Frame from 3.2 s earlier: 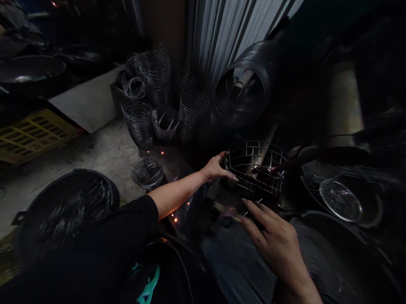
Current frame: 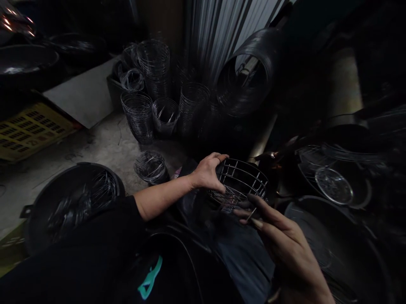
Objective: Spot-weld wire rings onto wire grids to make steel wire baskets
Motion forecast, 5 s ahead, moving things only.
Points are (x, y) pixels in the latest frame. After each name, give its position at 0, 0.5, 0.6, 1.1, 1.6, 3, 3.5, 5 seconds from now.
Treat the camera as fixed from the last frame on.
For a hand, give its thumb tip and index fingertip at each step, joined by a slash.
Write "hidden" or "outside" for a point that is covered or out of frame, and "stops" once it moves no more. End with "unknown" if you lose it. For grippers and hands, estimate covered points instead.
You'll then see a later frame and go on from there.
round steel wire grid basket: (241, 186) (245, 192) (246, 194) (254, 179) (263, 169) (261, 157) (250, 174) (259, 161)
left hand: (226, 192)/(230, 157) (231, 202)/(237, 165) (235, 204)/(240, 166) (245, 190)/(246, 155) (249, 177)/(253, 143) (257, 162)/(251, 128) (228, 179)/(230, 146) (249, 166)/(252, 136)
right hand: (255, 217)/(250, 196) (244, 210)/(236, 204) (244, 205)/(237, 200) (253, 195)/(247, 186) (266, 180)/(257, 174) (250, 201)/(246, 190) (247, 210)/(239, 201) (269, 165)/(263, 161)

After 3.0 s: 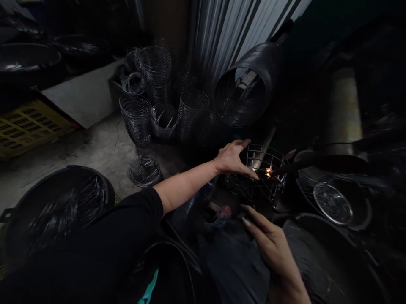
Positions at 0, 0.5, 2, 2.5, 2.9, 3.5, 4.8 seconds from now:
round steel wire grid basket: (258, 173) (245, 191) (255, 177) (259, 172) (246, 191) (254, 196) (261, 175)
left hand: (253, 178)/(249, 141) (222, 194)/(226, 159) (245, 183)/(250, 150) (243, 183)/(241, 140) (228, 197)/(231, 159) (240, 208)/(247, 167) (257, 176)/(254, 146)
right hand: (244, 222)/(241, 207) (239, 237)/(231, 224) (265, 184)/(260, 178) (256, 214)/(262, 194) (241, 232)/(233, 220) (253, 212)/(244, 202) (287, 194)/(296, 188)

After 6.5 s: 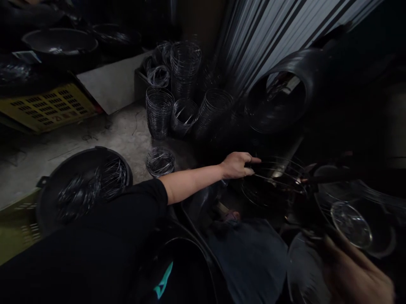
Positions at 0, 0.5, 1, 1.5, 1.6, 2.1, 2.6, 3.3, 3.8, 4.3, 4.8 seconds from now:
round steel wire grid basket: (273, 182) (262, 179) (258, 177) (243, 211) (230, 218) (227, 220) (225, 218) (228, 217) (230, 217) (238, 216) (240, 214)
left hand: (253, 171)/(261, 162) (243, 175)/(251, 174) (238, 171)/(245, 170) (230, 199)/(239, 203) (230, 209)/(236, 213) (229, 219)/(235, 219) (235, 200)/(237, 197) (232, 210)/(235, 202) (222, 208)/(234, 194) (239, 198)/(244, 192) (232, 208)/(245, 197)
right hand: (318, 232)/(327, 228) (289, 255)/(290, 242) (268, 257)/(271, 242) (266, 259)/(259, 244) (256, 239)/(249, 231) (236, 230)/(231, 218) (236, 222)/(231, 213) (240, 214)/(236, 209) (235, 214)/(229, 208) (249, 221)/(244, 212) (246, 218)/(241, 209)

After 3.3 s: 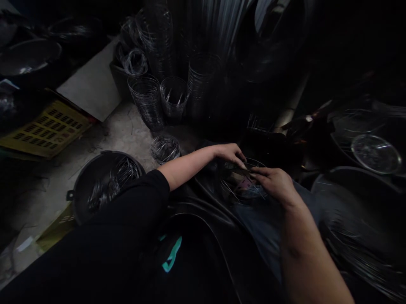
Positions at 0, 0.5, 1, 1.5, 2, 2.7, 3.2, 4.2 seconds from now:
round steel wire grid basket: (242, 179) (244, 178) (251, 174) (253, 173) (275, 161) (292, 139) (292, 136) (293, 128)
left hand: (244, 171)/(246, 164) (234, 172)/(243, 156) (248, 156)/(252, 151) (244, 169)/(255, 156) (263, 163)/(273, 146) (277, 143)/(293, 124) (283, 137)/(296, 118) (293, 127)/(301, 112)
right hand: (254, 173)/(249, 170) (248, 174)/(241, 170) (264, 176)/(257, 170) (260, 174)/(253, 167) (280, 168)/(268, 162) (304, 143)/(289, 140) (306, 136)/(293, 134) (311, 129)/(309, 120)

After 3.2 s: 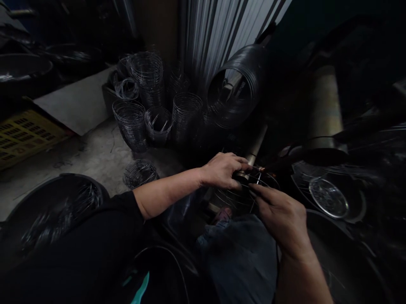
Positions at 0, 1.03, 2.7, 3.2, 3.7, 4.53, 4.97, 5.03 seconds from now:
round steel wire grid basket: (250, 186) (250, 178) hidden hidden hidden (205, 227) (212, 227) (213, 227)
left hand: (242, 186)/(253, 169) (250, 177)/(257, 164) (140, 179)/(138, 175) (166, 148)/(164, 139) (234, 93)/(262, 69) (181, 205)/(197, 187) (194, 217)/(201, 202) (195, 217)/(202, 203)
right hand: (259, 190)/(251, 184) (263, 183)/(262, 173) unknown

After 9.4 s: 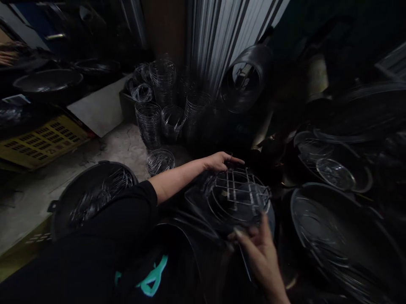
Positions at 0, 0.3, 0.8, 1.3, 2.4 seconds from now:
round steel wire grid basket: (239, 196) (238, 202) (238, 202) (238, 205) (235, 204)
large steel wire ring: hidden hidden (233, 150) (241, 206) (236, 205)
left hand: (226, 173)/(244, 162) (221, 160)/(227, 142) (199, 134)/(201, 117) (217, 173)/(221, 164) (207, 207)/(225, 170)
right hand: (238, 228)/(258, 209) (255, 245)/(251, 223) (282, 228)/(277, 211) (266, 215)/(272, 207) (256, 226)/(262, 209)

